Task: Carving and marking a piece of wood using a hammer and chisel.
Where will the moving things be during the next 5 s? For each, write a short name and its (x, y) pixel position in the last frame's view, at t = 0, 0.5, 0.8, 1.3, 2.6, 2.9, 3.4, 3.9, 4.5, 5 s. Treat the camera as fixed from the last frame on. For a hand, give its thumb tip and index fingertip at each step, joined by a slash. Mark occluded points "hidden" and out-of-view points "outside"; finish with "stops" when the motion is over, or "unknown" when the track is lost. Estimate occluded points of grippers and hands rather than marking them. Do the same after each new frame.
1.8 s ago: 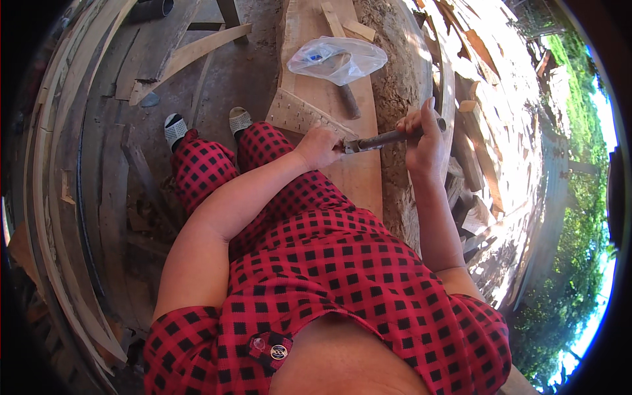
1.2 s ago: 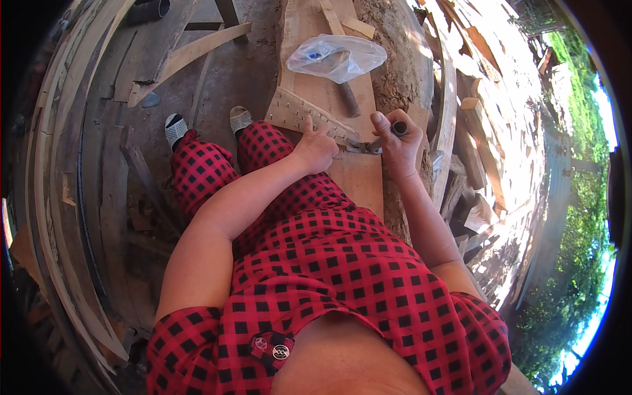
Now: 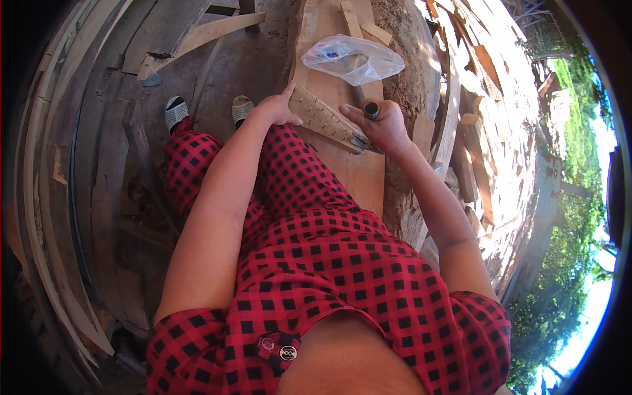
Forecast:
claw hammer: (368, 129) (386, 131) (401, 154) (387, 154) (362, 132) (349, 125) (397, 147) (392, 154) (391, 157) (370, 124)
left hand: (299, 123)/(290, 81) (297, 125)/(292, 83) (297, 126)/(293, 83) (312, 121)/(314, 95) (289, 115)/(282, 84) (296, 124)/(287, 84) (293, 124)/(290, 85) (339, 160)/(337, 150) (338, 161)/(333, 160) (296, 111)/(290, 90)
right hand: (341, 111)/(367, 124) (406, 98)/(403, 118) (446, 127)/(439, 143) (397, 127)/(393, 145) (336, 108)/(360, 124) (320, 98)/(345, 115) (450, 119)/(440, 137) (443, 123)/(432, 146) (384, 116)/(387, 139) (339, 88)/(355, 107)

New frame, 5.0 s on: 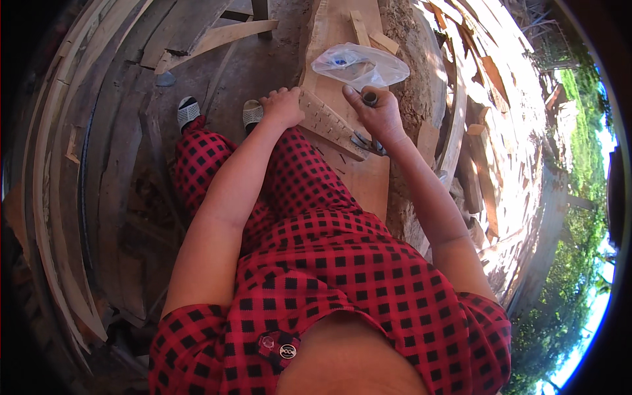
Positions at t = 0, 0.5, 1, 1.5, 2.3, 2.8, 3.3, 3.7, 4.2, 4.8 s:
claw hammer: (373, 126) (348, 114) (397, 142) (396, 157) (361, 130) (330, 121) (395, 140) (393, 155) (408, 155) (370, 119)
left hand: (303, 114)/(299, 94) (306, 122)/(298, 94) (309, 118)/(296, 91) (346, 159)/(349, 157) (302, 128)/(301, 96) (305, 124)/(304, 99) (302, 123)/(301, 99) (339, 158)/(340, 151) (339, 162)/(339, 156) (302, 126)/(290, 95)
right hand: (344, 91)/(360, 110) (322, 87)/(339, 105) (445, 112)/(435, 132) (439, 125)/(430, 147) (335, 99)/(353, 121) (298, 109)/(318, 119) (437, 113)/(432, 129) (436, 123)/(428, 142) (414, 123)/(414, 144) (348, 83)/(355, 102)

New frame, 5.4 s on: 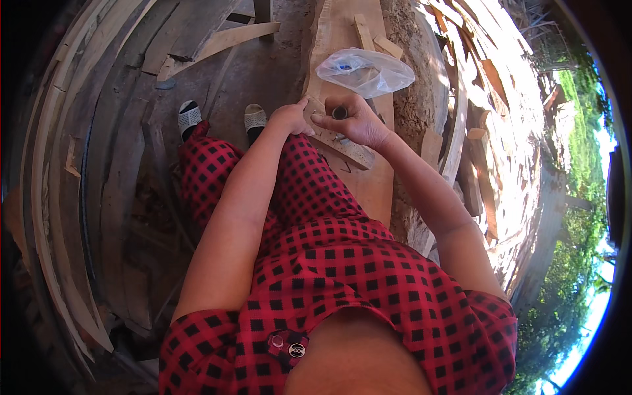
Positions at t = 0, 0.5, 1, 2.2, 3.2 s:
claw hammer: (341, 122) (385, 119) (373, 120) (358, 119) (393, 156)
wooden wedge studded with nails: (332, 136) (336, 129) (337, 122) (331, 126) (336, 128)
left hand: (310, 135)/(305, 95) (312, 140)/(307, 98) (319, 135)/(310, 89) (321, 138)/(308, 95) (323, 139)/(318, 94)
right hand: (315, 120)/(336, 125) (394, 95)/(396, 105) (355, 78)/(359, 98) (324, 88)/(336, 103) (397, 144)/(397, 155)

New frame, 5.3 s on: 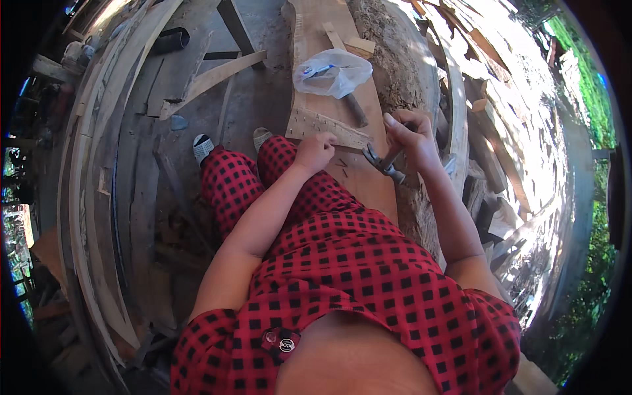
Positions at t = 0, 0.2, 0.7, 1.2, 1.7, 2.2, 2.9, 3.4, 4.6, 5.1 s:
claw hammer: (392, 152) (355, 125) (325, 115) (357, 114) (389, 139) (391, 161) (383, 161) (387, 159) (326, 101) (388, 117)
left hand: (332, 149)/(333, 140) (297, 137)/(289, 113) (307, 140)/(293, 113) (305, 140)/(293, 112) (336, 151)/(337, 124) (331, 171)/(334, 166) (342, 174)/(339, 169) (327, 154)/(331, 147) (306, 142)/(295, 109) (305, 142)/(293, 110)
right hand: (385, 117)/(394, 137) (326, 97)/(343, 114) (286, 95)/(306, 104) (360, 85)/(370, 98) (420, 94)/(423, 114) (394, 131)/(399, 146) (401, 123)/(405, 144) (371, 136)/(378, 149) (297, 85)/(312, 95) (416, 82)/(413, 98)

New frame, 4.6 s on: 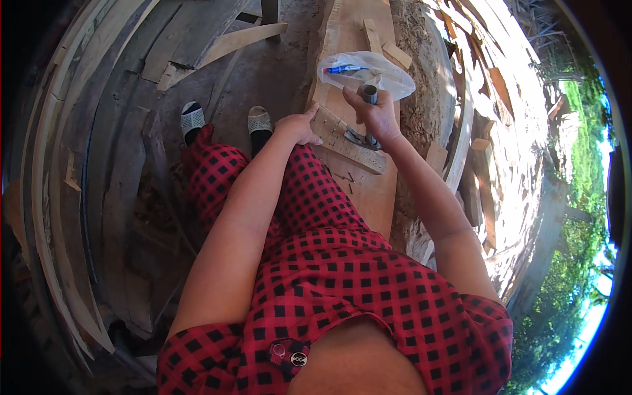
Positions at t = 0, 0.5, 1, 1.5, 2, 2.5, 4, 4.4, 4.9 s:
claw hammer: (369, 120) (419, 154) (409, 182) (417, 185) (380, 129) (359, 114) (414, 209) (415, 186) (361, 122)
left hand: (318, 144)/(314, 104) (317, 145)/(312, 104) (353, 177)/(354, 168) (341, 153)/(347, 143) (317, 142)/(303, 104) (320, 143)/(313, 104) (346, 180)/(344, 178) (315, 139)/(322, 123) (311, 131)/(299, 104)
right hand: (344, 91)/(355, 107) (459, 133)/(450, 146) (449, 158)/(440, 174) (425, 155)/(423, 173) (359, 84)/(364, 100) (331, 76)/(341, 93) (426, 173)/(425, 187) (428, 150)/(423, 169) (327, 90)/(341, 108)

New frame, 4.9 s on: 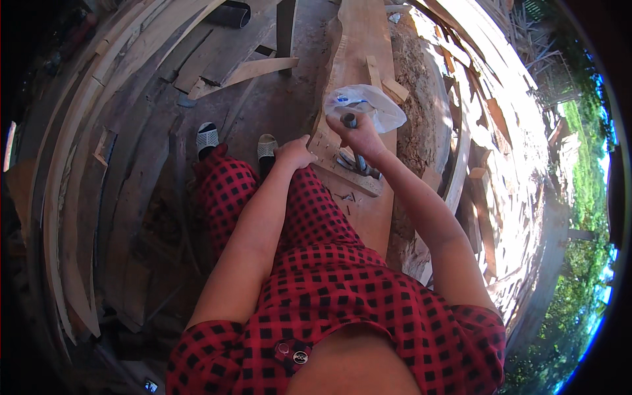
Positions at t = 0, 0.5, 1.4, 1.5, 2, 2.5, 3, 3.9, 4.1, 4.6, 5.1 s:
claw hammer: (357, 149) (346, 147) (378, 182) (378, 194) (385, 212) (388, 219) (387, 220) (412, 210) (399, 189) (363, 141) (353, 134)
left hand: (314, 160)/(305, 136) (319, 168)/(310, 143) (319, 171)/(318, 138) (319, 171)/(317, 139) (346, 205)/(348, 196) (344, 215)/(351, 205) (345, 217)/(349, 208) (342, 183)/(350, 171) (313, 151)/(311, 135) (315, 163)/(309, 136) (319, 166)/(316, 135)
right hand: (328, 120)/(340, 137) (321, 105)/(331, 124) (385, 165)/(385, 180) (394, 173)/(392, 188) (407, 189)/(404, 202) (414, 193)/(409, 207) (415, 196)/(409, 210) (420, 184)/(419, 199) (404, 156)/(405, 176) (344, 103)/(349, 119) (333, 96)/(338, 111)

